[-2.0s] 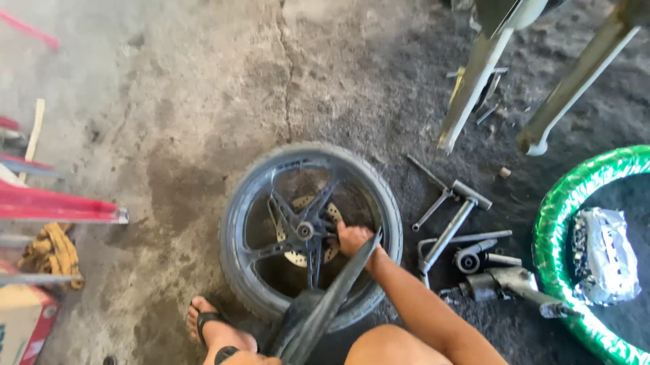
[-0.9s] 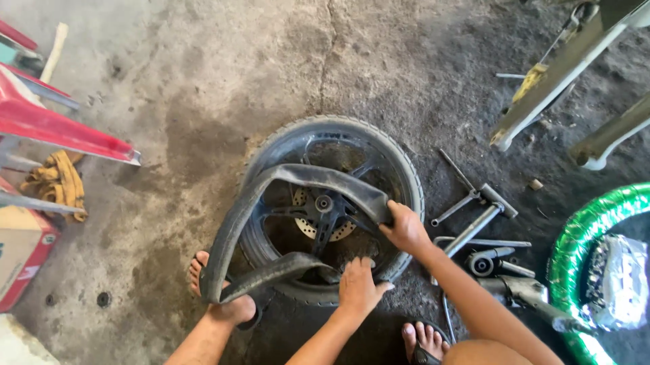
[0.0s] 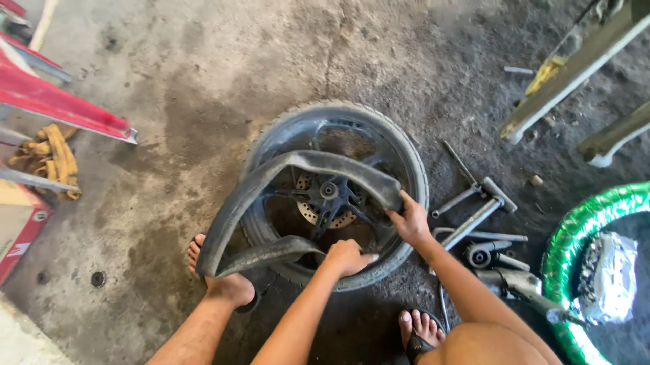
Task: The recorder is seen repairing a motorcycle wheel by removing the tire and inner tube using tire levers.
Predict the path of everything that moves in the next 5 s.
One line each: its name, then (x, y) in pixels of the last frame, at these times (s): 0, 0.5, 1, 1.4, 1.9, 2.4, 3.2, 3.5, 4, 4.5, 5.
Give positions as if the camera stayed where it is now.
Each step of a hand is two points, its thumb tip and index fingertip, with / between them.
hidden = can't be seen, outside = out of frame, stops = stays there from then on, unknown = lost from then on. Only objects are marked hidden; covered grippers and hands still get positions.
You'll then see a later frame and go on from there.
black rubber inner tube: (289, 208) (284, 205) (291, 203) (297, 198) (305, 189) (321, 195) (325, 212) (331, 214) stops
left hand: (376, 260)/(357, 257) (366, 258)/(358, 255) (355, 267)/(337, 263) (308, 250)/(298, 253) (275, 204)/(263, 205) (324, 240)/(318, 252) (311, 284)/(318, 256) (315, 307)/(318, 259) (326, 274)/(323, 275) (348, 270)/(347, 253) (344, 301)/(337, 269)
right hand: (387, 210)/(391, 195) (374, 221)/(370, 207) (377, 221)/(379, 214) (361, 273)/(339, 257) (322, 305)/(305, 260) (323, 304)/(315, 275) (353, 295)/(344, 273) (331, 311)/(320, 280) (342, 290)/(336, 273) (349, 300)/(346, 282) (350, 291)/(344, 277)

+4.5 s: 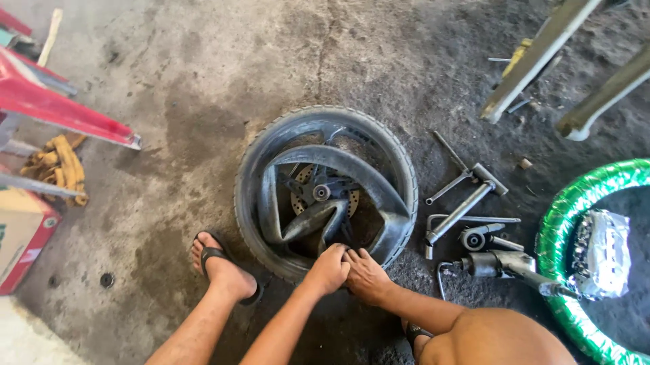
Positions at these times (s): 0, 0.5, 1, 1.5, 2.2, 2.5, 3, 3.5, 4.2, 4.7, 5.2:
black rubber inner tube: (330, 208) (329, 207) (328, 205) (324, 202) (321, 204) (319, 198) stops
left hand: (346, 258)/(345, 242) (344, 288)/(336, 258) (346, 292)/(336, 254) (344, 294)/(338, 257) (337, 296)/(330, 269) (330, 297)/(327, 269) (328, 291)/(329, 274) (333, 291)/(334, 281) (340, 286)/(335, 280) stops
right hand: (348, 286)/(344, 269) (349, 277)/(342, 264) (349, 285)/(345, 269) (350, 290)/(346, 269) (345, 297)/(341, 267) (333, 258)/(325, 245) (330, 246)/(332, 240) (336, 241)/(335, 237) stops

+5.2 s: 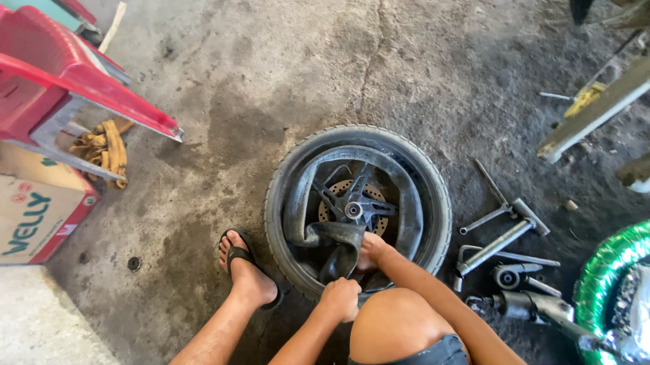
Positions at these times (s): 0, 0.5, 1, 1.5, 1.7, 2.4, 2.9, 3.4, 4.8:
black rubber inner tube: (350, 213) (351, 214) (350, 215) (352, 213) (352, 214) (343, 198) hidden hidden hidden
worn black motorcycle tire: (357, 216) (358, 215) (357, 217) (360, 219) (360, 221) (351, 224) (368, 221) (373, 233) (369, 201)
spoked wheel rim with brake disc: (353, 211) (354, 210) (353, 213) (355, 211) (354, 211) (348, 207) (361, 252) hidden (377, 231)
left hand: (362, 309)/(355, 298) (362, 306)/(352, 300) (360, 308)/(351, 296) (356, 317)/(354, 298) (356, 310)/(355, 296) (333, 308)/(330, 273) (339, 213)/(348, 207) (367, 195)/(371, 204) (357, 217)/(332, 152)
right hand: (356, 257)/(359, 255) (355, 259)/(358, 257) (355, 259)/(355, 257) (364, 298)/(363, 287) (365, 323)/(365, 284) (344, 301)/(343, 268) (352, 210)/(362, 199) (371, 243)/(393, 220) (383, 209)/(389, 156)

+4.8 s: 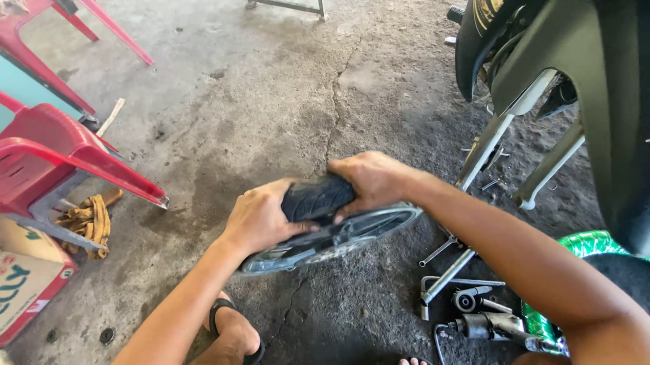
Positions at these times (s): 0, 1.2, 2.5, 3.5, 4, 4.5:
black rubber inner tube: hidden (340, 216) (333, 142) (328, 131) stops
worn black motorcycle tire: (327, 218) (318, 258) (334, 237) (333, 187) stops
spoked wheel rim with brake disc: (335, 240) (331, 261) (335, 266) (334, 203) (340, 197) (335, 203)
hooked metal tire lever: (438, 344) (438, 344) (438, 344) (438, 344) (437, 337) (421, 273)
left hand: (318, 228)/(298, 185) (280, 191)/(246, 167) (265, 172)/(234, 157) (305, 168)/(281, 147) (322, 162)/(295, 139) (316, 168)/(289, 133)
right hand: (337, 223)/(339, 187) (301, 235)/(307, 243) (305, 249)/(305, 171) (434, 283)/(433, 273) (432, 362)/(434, 360) (417, 290)/(418, 286)

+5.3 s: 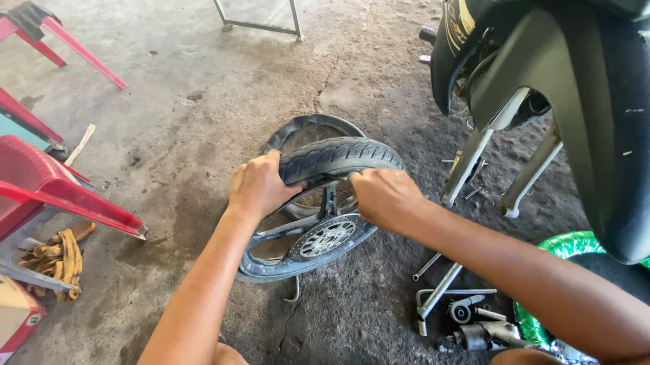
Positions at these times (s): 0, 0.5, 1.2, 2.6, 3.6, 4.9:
worn black motorcycle tire: (313, 208) (310, 210) (312, 215) (279, 168) (294, 202) (326, 221)
spoked wheel rim with brake disc: (320, 225) (319, 224) (320, 228) (273, 192) (290, 200) (325, 230)
hooked metal tire lever: (345, 180) (333, 179) (318, 149) (259, 113) (292, 220) (310, 199)
left hand: (301, 187)/(277, 168) (299, 179)/(280, 164) (298, 181)/(275, 165) (280, 173)/(277, 170) (285, 216)/(277, 199) (271, 210)/(259, 207)
right hand: (365, 190)/(362, 187) (342, 195)/(349, 185) (305, 143)/(309, 131) (279, 149)/(288, 150) (305, 229)/(311, 219) (324, 212)/(328, 207)

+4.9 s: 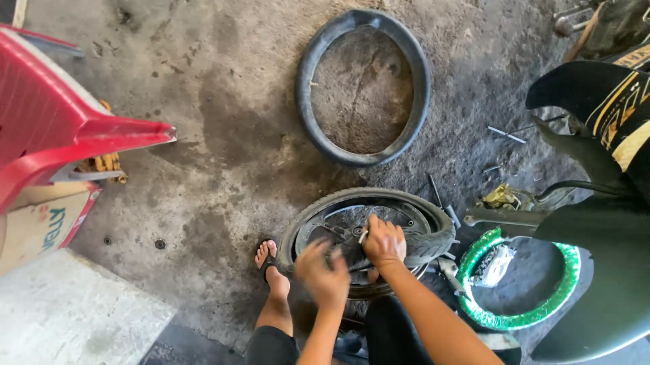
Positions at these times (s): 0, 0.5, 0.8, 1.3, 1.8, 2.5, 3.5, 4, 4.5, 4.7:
worn black motorcycle tire: (368, 238) (350, 234) (342, 223) (335, 237) (340, 250) (355, 227) (363, 238) (373, 241) (353, 256) (345, 219)
spoked wheel rim with brake disc: (366, 248) (353, 253) (335, 248) (310, 240) (325, 241) (292, 244) (281, 213) (280, 216) (303, 247) (308, 228)
hooked metal tire lever: (364, 236) (352, 232) (380, 326) hidden hidden hidden hidden hidden hidden hidden
left hand: (335, 255)/(326, 249) (311, 250)/(324, 234) (295, 231)/(310, 220) (331, 251)/(328, 247) (335, 251)/(342, 260) (280, 265)/(293, 273) (292, 245)/(281, 244) (282, 247)/(276, 237) (340, 280)/(333, 259) (343, 267)/(341, 248)
right hand: (368, 227)/(372, 223) (358, 219)/(358, 217) (368, 292)/(364, 284) (338, 320)/(340, 310) (350, 211)/(369, 209) (370, 166)/(386, 175) (359, 208)/(374, 187) (380, 188)/(367, 182) (333, 285)/(340, 236) (327, 271)/(329, 244)

